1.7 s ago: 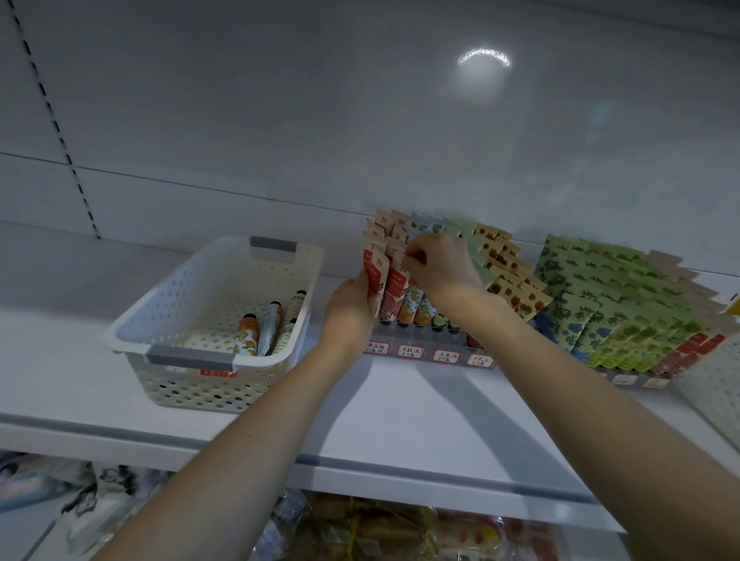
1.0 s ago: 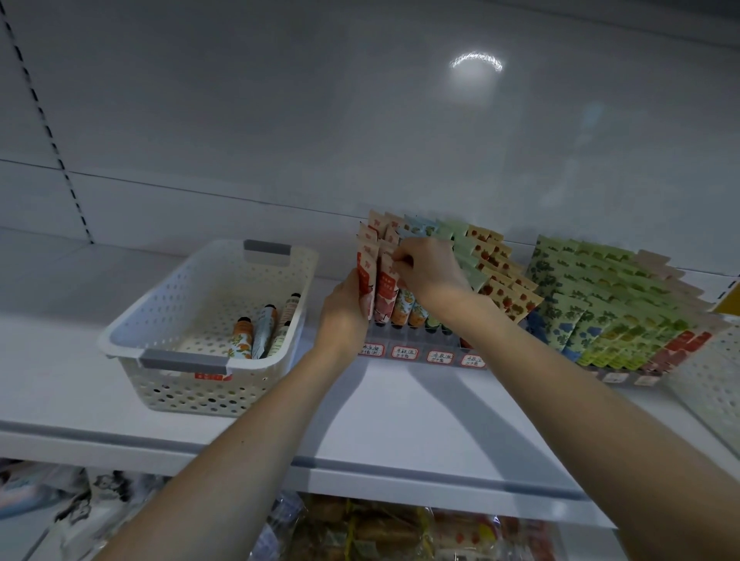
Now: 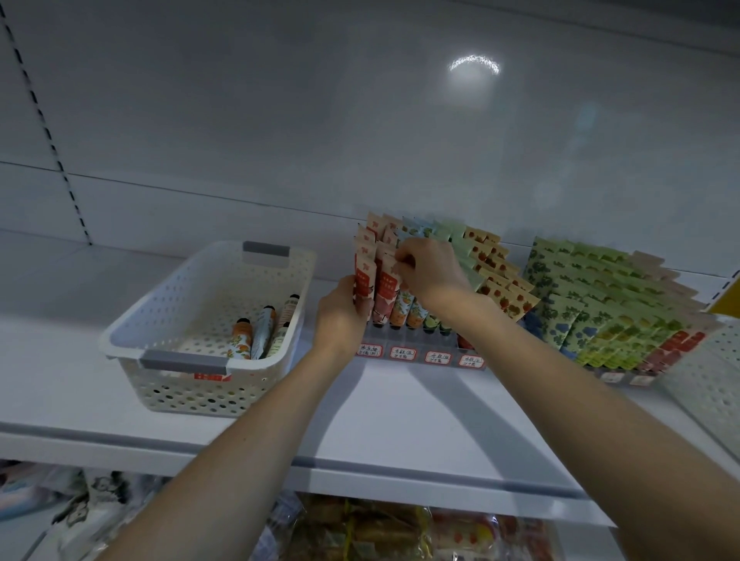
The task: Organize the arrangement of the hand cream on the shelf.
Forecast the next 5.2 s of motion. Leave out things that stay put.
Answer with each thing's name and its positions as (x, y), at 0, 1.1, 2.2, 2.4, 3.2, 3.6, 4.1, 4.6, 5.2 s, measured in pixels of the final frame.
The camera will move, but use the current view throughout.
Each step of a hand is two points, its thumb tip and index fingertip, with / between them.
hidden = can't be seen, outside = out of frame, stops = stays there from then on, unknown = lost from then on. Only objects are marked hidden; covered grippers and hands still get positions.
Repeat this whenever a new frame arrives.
pink hand cream tube: (287, 313) (287, 313) hidden hidden (264, 330) (252, 272) (306, 181) (459, 456) (449, 369)
blue and orange hand cream tube: (262, 331) (262, 331) (262, 331) (264, 319) (259, 357) (252, 341) (231, 209) (305, 295) (324, 390)
blue and orange hand cream tube: (240, 340) (240, 340) hidden hidden hidden (227, 352) (227, 295) (292, 449) (312, 430)
left hand: (371, 279)/(363, 285) (368, 296)/(351, 291) (261, 338)/(244, 338) (269, 323)/(254, 339) (266, 341)/(252, 327) (266, 340)/(249, 332) (257, 225)/(244, 213) (377, 332)/(352, 310) (362, 400)/(345, 397)
right hand: (404, 259)/(397, 264) (408, 246)/(406, 255) (272, 280)/(269, 298) (275, 283)/(277, 285) (255, 318)/(265, 309) (252, 277)/(255, 279) (303, 195)/(305, 176) (401, 398)/(381, 406) (487, 335)/(482, 342)

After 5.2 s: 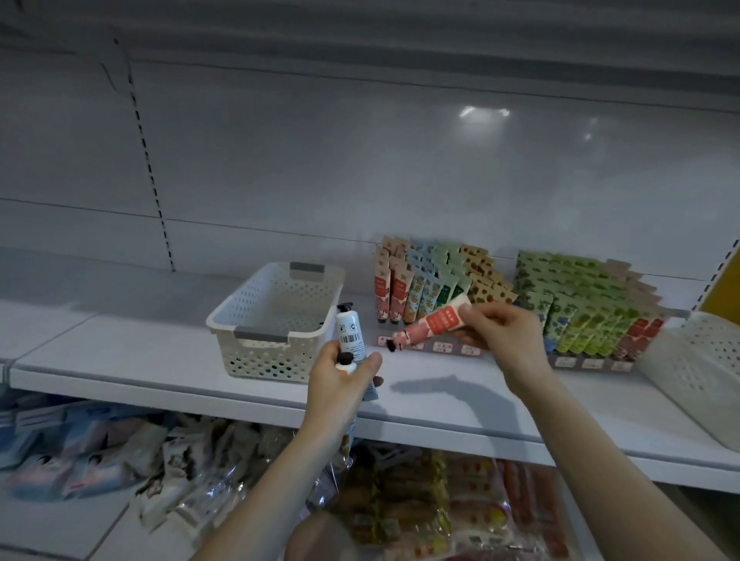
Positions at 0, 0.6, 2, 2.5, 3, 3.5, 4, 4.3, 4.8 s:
pink hand cream tube: (431, 324) (382, 300) stops
blue and orange hand cream tube: (353, 344) (358, 350) (360, 351) (363, 350) (363, 350) (364, 343) (401, 347) (416, 355) (431, 380)
blue and orange hand cream tube: (346, 368) (344, 378) (346, 377) (349, 376) (348, 376) (346, 382) (357, 378) (351, 406) (379, 394)
left hand: (377, 349)/(367, 346) (371, 366)/(364, 350) (373, 366)/(366, 350) (377, 367)/(370, 348) (376, 366)/(368, 346) (377, 361)/(369, 337) (390, 354)/(382, 339) (379, 344)/(363, 339) (416, 344)/(409, 335)
right hand: (462, 309)/(459, 314) (395, 273)/(399, 287) (384, 278)/(391, 286) (389, 276)/(392, 285) (392, 277)/(396, 287) (402, 255)/(405, 267) (411, 316)/(409, 325) (458, 349)/(452, 338) (439, 395)/(433, 370)

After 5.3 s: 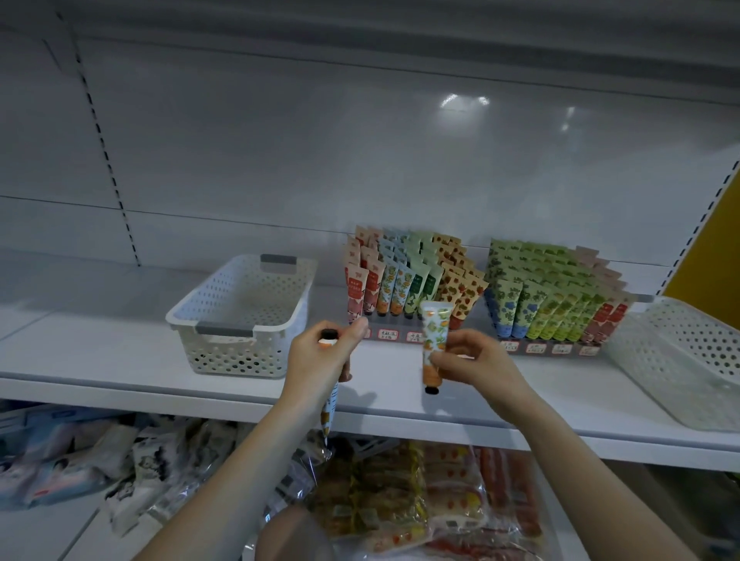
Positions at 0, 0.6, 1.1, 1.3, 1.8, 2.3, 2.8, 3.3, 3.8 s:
blue and orange hand cream tube: (434, 342) (407, 282) (387, 289) (386, 290) (387, 290) (387, 294) (379, 294) (382, 293) (385, 294)
blue and orange hand cream tube: (330, 393) (345, 374) (344, 369) (343, 372) stops
left hand: (364, 318)/(352, 345) (348, 339)/(345, 335) (342, 342)/(336, 336) stops
right hand: (430, 357)/(435, 345) (400, 292)/(415, 291) (387, 302)/(398, 300) (389, 301)/(398, 300) (394, 302)/(397, 305) (389, 306)/(396, 306) stops

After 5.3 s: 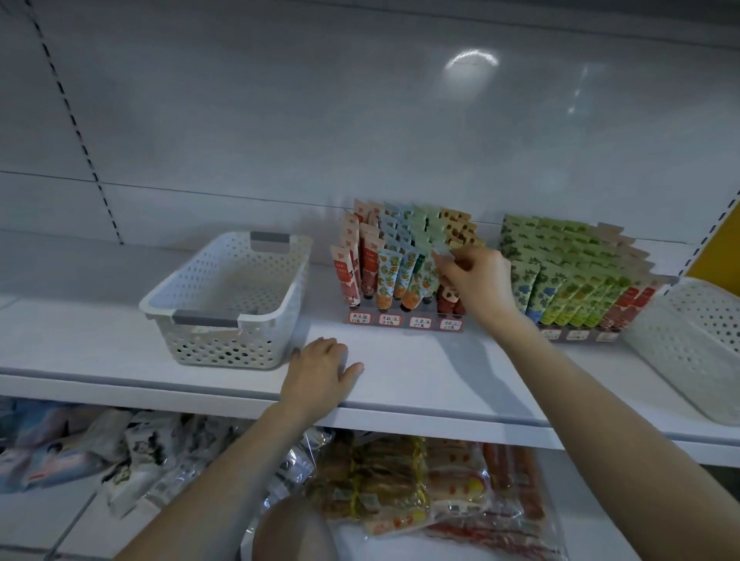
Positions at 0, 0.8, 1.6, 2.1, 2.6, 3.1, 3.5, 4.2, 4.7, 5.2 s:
blue and orange hand cream tube: (422, 281) (404, 278) stops
green hand cream tube: hidden hidden hidden hidden hidden hidden (271, 313) (281, 317) (261, 307) (246, 229)
left hand: (364, 359)/(341, 365) (358, 360)/(346, 356) (359, 359)/(347, 354) (358, 359)/(346, 353) (358, 359)/(346, 352) (359, 355)/(346, 351) (260, 277)/(260, 274) (224, 336)/(243, 332) (235, 346)/(241, 348) (235, 337)/(243, 337)
right hand: (440, 251)/(445, 276) (408, 253)/(419, 266) (410, 258)/(422, 273) (412, 260)/(420, 265) (412, 263)/(418, 256) (424, 280)/(435, 277) (322, 233)/(321, 238) (265, 309)/(276, 304) (256, 298)/(255, 290) (240, 226)/(244, 212)

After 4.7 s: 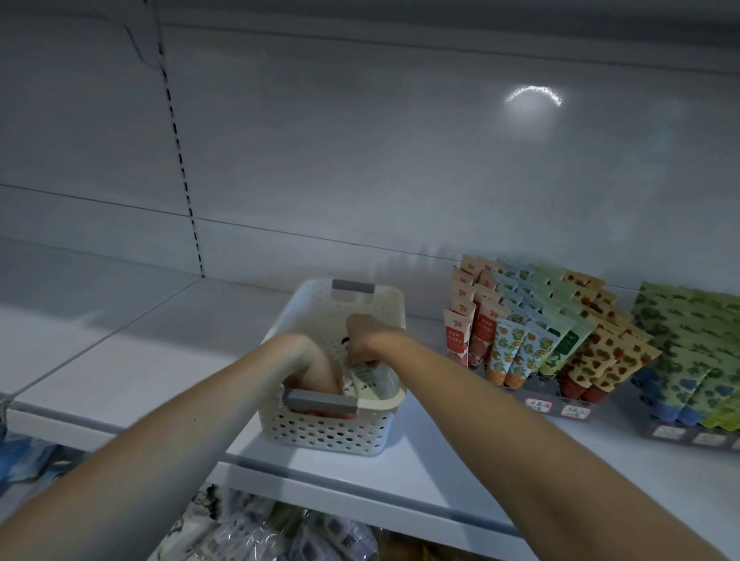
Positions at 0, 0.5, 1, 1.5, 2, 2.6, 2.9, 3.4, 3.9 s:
green hand cream tube: (360, 372) (360, 289) (382, 291) (387, 301) (427, 262) (581, 463) (600, 536) (636, 483) (580, 353)
green hand cream tube: hidden hidden hidden hidden (349, 312) (440, 414) (465, 450) (505, 461) (485, 441)
pink hand cream tube: hidden hidden hidden (351, 385) (328, 273) (374, 385) (419, 403) (466, 421) (448, 407)
left hand: (331, 419)/(331, 417) (333, 409)/(337, 405) (328, 416)/(336, 415) (346, 387)/(336, 390) (375, 313)/(362, 297) (480, 392)/(452, 377) (488, 437)/(477, 432) (542, 444)/(523, 424) (506, 429)/(494, 411)
right hand: (349, 358)/(352, 351) (349, 282)/(352, 266) (372, 281)/(377, 270) (375, 289)/(377, 271) (426, 242)/(444, 211) (559, 464)/(613, 451) (572, 547)/(599, 531) (609, 479)/(613, 459) (574, 356)/(580, 362)

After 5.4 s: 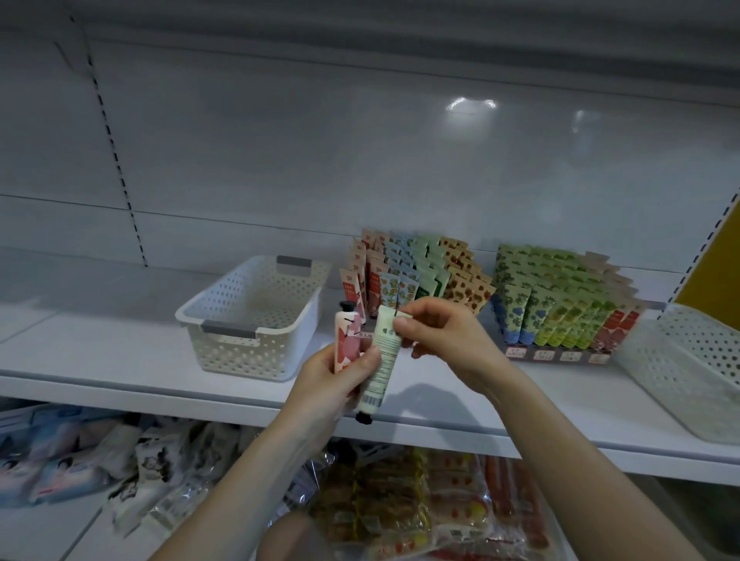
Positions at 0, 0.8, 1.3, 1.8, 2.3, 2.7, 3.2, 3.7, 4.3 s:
green hand cream tube: (380, 361) (437, 335) (449, 293) (435, 297) stops
pink hand cream tube: (348, 342) (373, 355) (359, 348) (357, 353) (356, 354) (356, 354) (359, 349) (384, 354) (390, 341)
left hand: (381, 350)/(384, 345) (405, 368)/(396, 367) (373, 352)/(371, 358) (372, 361)/(366, 366) (372, 361)/(366, 364) (372, 361)/(367, 364) (374, 357)/(369, 356) (399, 371)/(392, 349) (349, 350)/(353, 349)
right hand: (394, 323)/(395, 321) (441, 326)/(440, 334) (460, 289)/(462, 299) (448, 293)/(450, 305) (448, 297)/(451, 310) (446, 298)/(448, 307) (454, 301)/(448, 304) (397, 320)/(395, 325) (432, 317)/(420, 319)

